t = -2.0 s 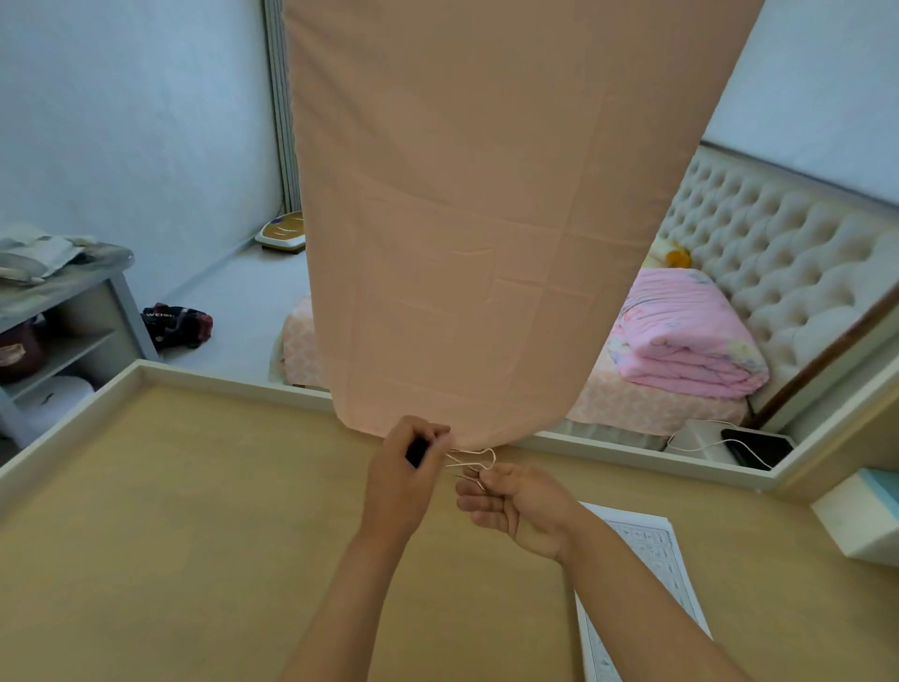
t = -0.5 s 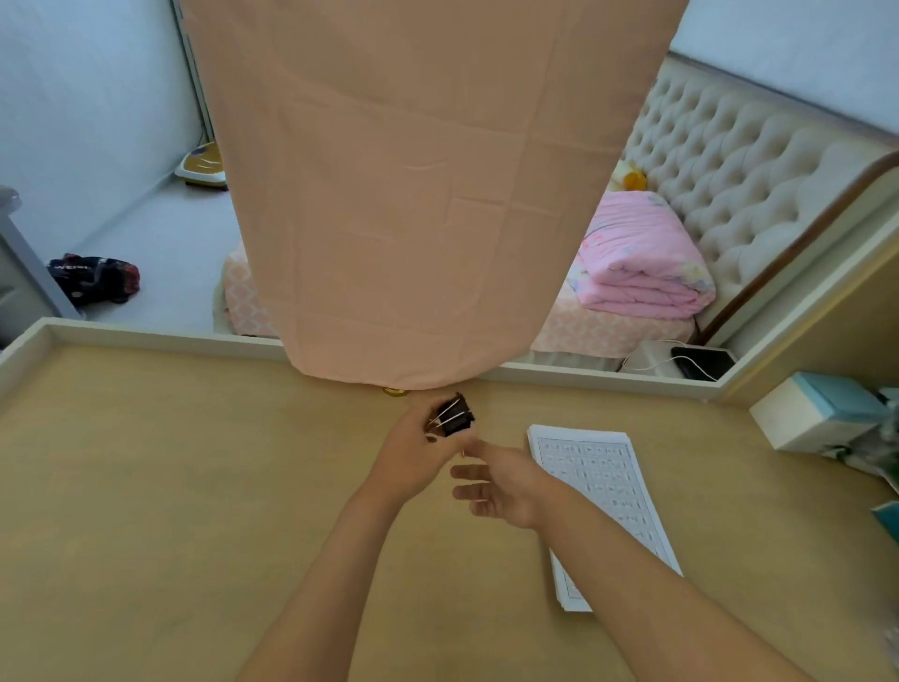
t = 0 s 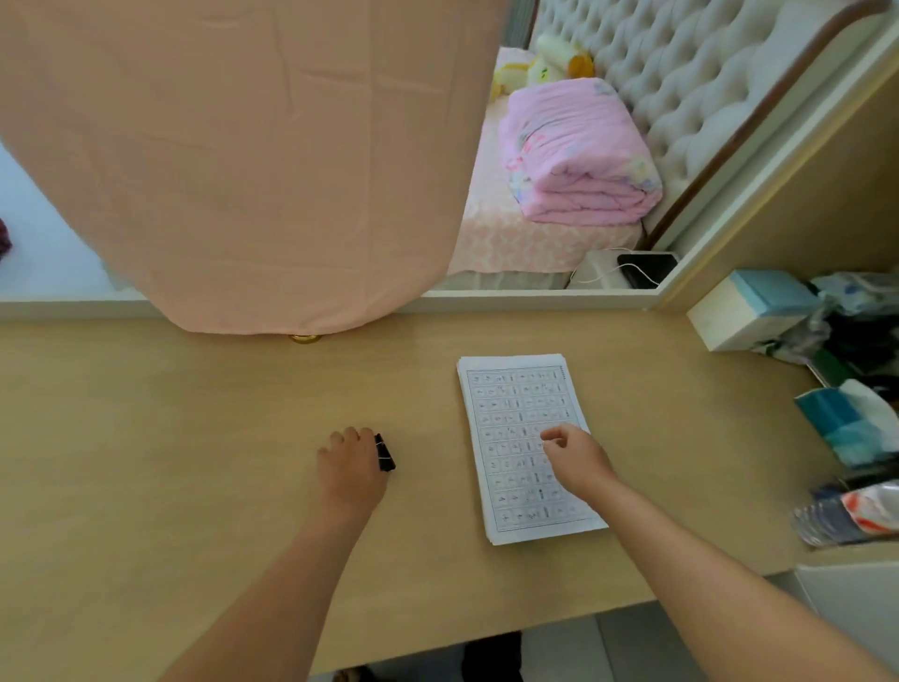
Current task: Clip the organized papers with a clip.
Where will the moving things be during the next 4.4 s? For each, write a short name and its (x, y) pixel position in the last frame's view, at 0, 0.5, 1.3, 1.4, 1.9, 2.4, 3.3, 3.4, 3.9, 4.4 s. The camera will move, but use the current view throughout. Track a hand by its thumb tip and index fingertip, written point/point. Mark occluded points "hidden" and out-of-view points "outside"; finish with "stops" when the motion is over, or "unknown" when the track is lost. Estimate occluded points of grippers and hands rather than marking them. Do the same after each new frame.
stack of printed papers: (528, 444) (564, 431) (541, 433) (541, 432) (608, 384) (665, 397) (676, 405) (672, 403) (652, 413) (647, 410)
left hand: (382, 466)/(366, 442) (504, 443)/(480, 434) (473, 461)/(450, 443) (473, 460)/(449, 443) (512, 378)/(495, 358) (572, 384)/(539, 359) (526, 335)/(533, 330) (531, 332)/(539, 331) (555, 397)/(523, 368) (543, 397)/(536, 377)
right hand: (553, 440)/(542, 435) (589, 435)/(580, 428) (555, 430)/(553, 417) (556, 435)/(547, 413) (596, 395)/(590, 362) (622, 393)/(636, 359) (628, 396)/(623, 359) (620, 395)/(625, 359) (618, 396)/(622, 365) (588, 378)/(548, 333)

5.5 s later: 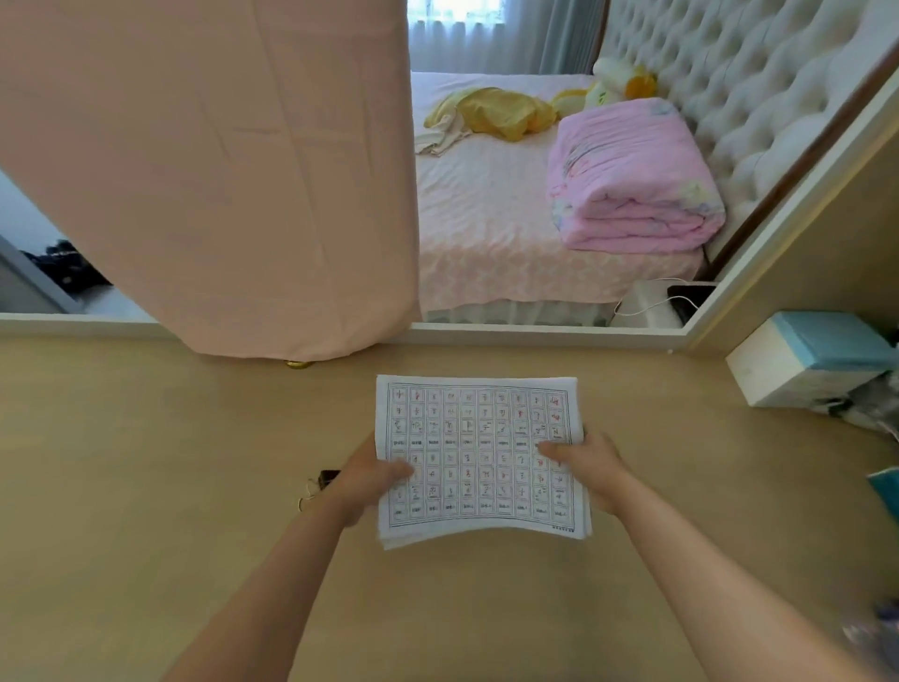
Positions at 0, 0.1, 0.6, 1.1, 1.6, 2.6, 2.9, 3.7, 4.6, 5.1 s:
stack of printed papers: (480, 454) (480, 460) (491, 439) (488, 432) (486, 434) (469, 431) (496, 432) (489, 445) (463, 511) (472, 418)
left hand: (413, 470)/(419, 442) (415, 473)/(418, 441) (426, 440)/(389, 401) (390, 389)/(377, 373) (396, 392)/(401, 386) (534, 425)/(579, 380) (443, 416)/(443, 384) (499, 412)/(513, 392) (427, 499)/(413, 475) (427, 426)/(412, 397)
right hand: (538, 450)/(542, 436) (535, 455)/(538, 440) (562, 452)/(572, 413) (562, 446)/(566, 407) (564, 438)/(568, 408) (563, 427)/(566, 401) (564, 428)/(563, 414) (558, 416)/(575, 387) (510, 481)/(510, 465) (527, 425)/(534, 410)

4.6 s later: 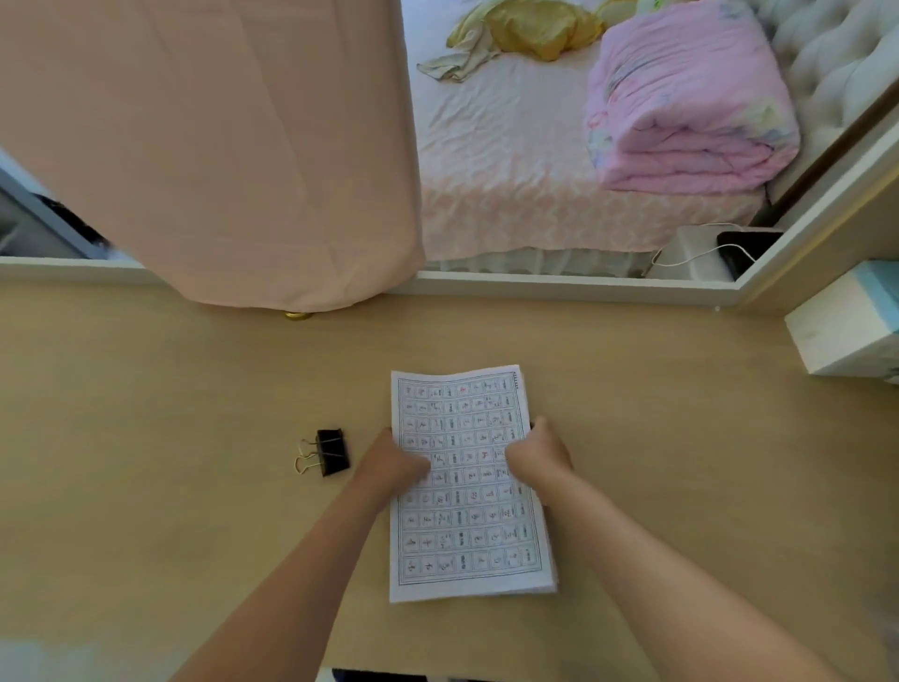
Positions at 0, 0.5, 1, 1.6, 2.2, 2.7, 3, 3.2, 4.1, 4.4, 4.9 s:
stack of printed papers: (466, 481) (475, 384) (494, 399) (491, 404) (493, 406) (495, 401) (493, 398) (500, 407) (494, 398) (509, 401) (487, 415)
left hand: (427, 467)/(413, 439) (422, 392)/(406, 359) (433, 376)/(418, 344) (403, 314)/(397, 287) (450, 321)/(406, 290) (602, 390)/(582, 313) (581, 382)/(614, 316) (516, 376)/(531, 311) (449, 391)/(422, 350) (466, 391)/(447, 355) (490, 392)/(497, 360)
right hand: (521, 451)/(521, 434) (540, 394)/(549, 377) (555, 414)/(563, 370) (552, 418)/(561, 367) (551, 419)/(559, 372) (548, 404)/(553, 370) (553, 412)/(556, 373) (558, 418)/(560, 377) (558, 412)/(559, 372) (566, 402)/(564, 371) (548, 382)/(545, 323)

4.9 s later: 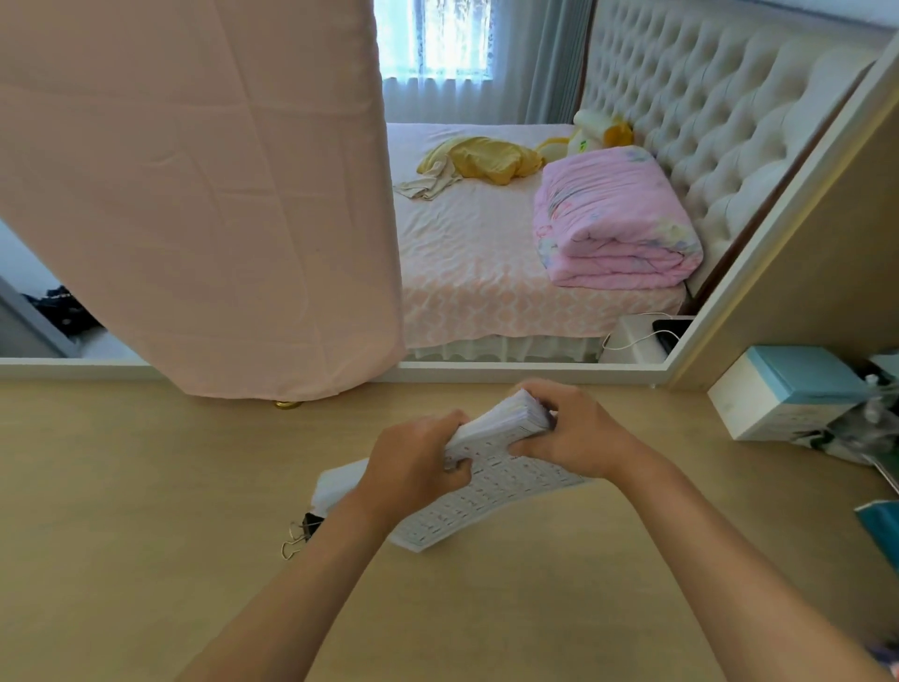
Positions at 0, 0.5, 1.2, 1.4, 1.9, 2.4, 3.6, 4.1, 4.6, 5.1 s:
black binder clip: (310, 527) (310, 527) (310, 527) (310, 527) (310, 527) (310, 527) (358, 582) (453, 566) stops
stack of printed papers: (464, 481) (476, 493) (467, 466) (464, 470) (468, 470) (467, 469) (443, 471) (456, 472) (446, 473) (455, 475)
left hand: (465, 462)/(470, 435) (394, 480)/(404, 459) (390, 468)/(378, 444) (388, 460)/(383, 446) (440, 457)/(436, 441) (416, 462)/(417, 451) (363, 607)/(372, 561) (427, 455)/(428, 427) (408, 456)/(403, 447) (435, 456)/(424, 444)
right hand: (510, 451)/(504, 404) (524, 448)/(540, 448) (527, 477)/(535, 449) (526, 479)/(531, 454) (527, 481)/(531, 459) (543, 459)/(529, 390) (430, 453)/(438, 440) (438, 452)/(436, 434) (463, 456)/(467, 442) (470, 472)/(468, 435)

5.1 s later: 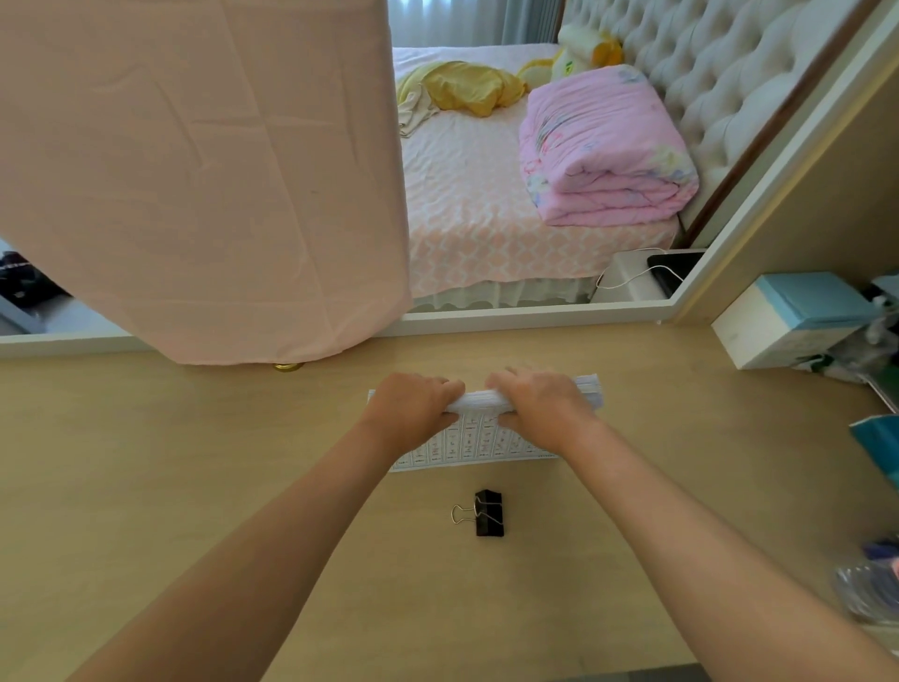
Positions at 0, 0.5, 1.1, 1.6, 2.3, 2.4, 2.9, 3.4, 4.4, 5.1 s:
black binder clip: (487, 513) (485, 525) (484, 369) (495, 369) (488, 369) (487, 384) (473, 394) stops
stack of printed papers: (482, 426) (483, 426) (480, 433) (477, 429) (470, 428) stops
left hand: (460, 409)/(447, 397) (457, 407)/(444, 397) (457, 411)/(446, 401) (456, 407)/(445, 398) (450, 402)/(440, 398) (448, 399)/(437, 398) (449, 401)/(444, 394) (452, 403)/(450, 393) (446, 402)/(430, 395) (447, 408)/(424, 398)
right hand: (496, 422)/(491, 385) (487, 516)/(484, 508) (469, 374)/(489, 304) (486, 384)/(493, 331) (486, 386)/(490, 346) (481, 406)/(484, 365) (469, 419)/(471, 378) (464, 414)/(465, 355) (475, 420)/(470, 368) (466, 351)/(468, 375)

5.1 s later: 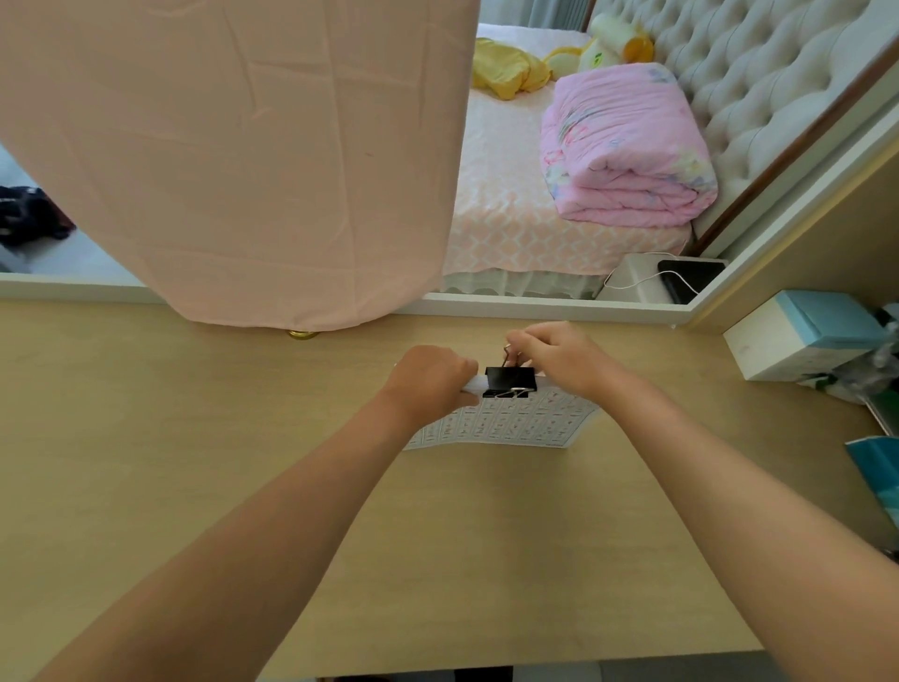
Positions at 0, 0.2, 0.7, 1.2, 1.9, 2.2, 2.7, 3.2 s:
black binder clip: (510, 381) (510, 390) (506, 379) (506, 389) (499, 360) (443, 356) (388, 448) (384, 447)
stack of printed papers: (497, 415) (498, 419) (495, 413) (498, 426) (514, 408) (498, 397) (445, 461) (438, 459)
left hand: (476, 391)/(454, 379) (478, 397)/(455, 386) (477, 388)/(456, 376) (477, 403)/(456, 384) (514, 379)/(506, 368) (473, 356)/(468, 351) (402, 469)/(401, 456) (405, 474)/(396, 438)
right hand: (507, 335)/(505, 360) (494, 336)/(499, 353) (495, 392)/(496, 385) (510, 411)/(519, 383) (587, 362)/(660, 314) (545, 400)/(528, 397) (483, 458)/(486, 441) (471, 477)/(504, 431)

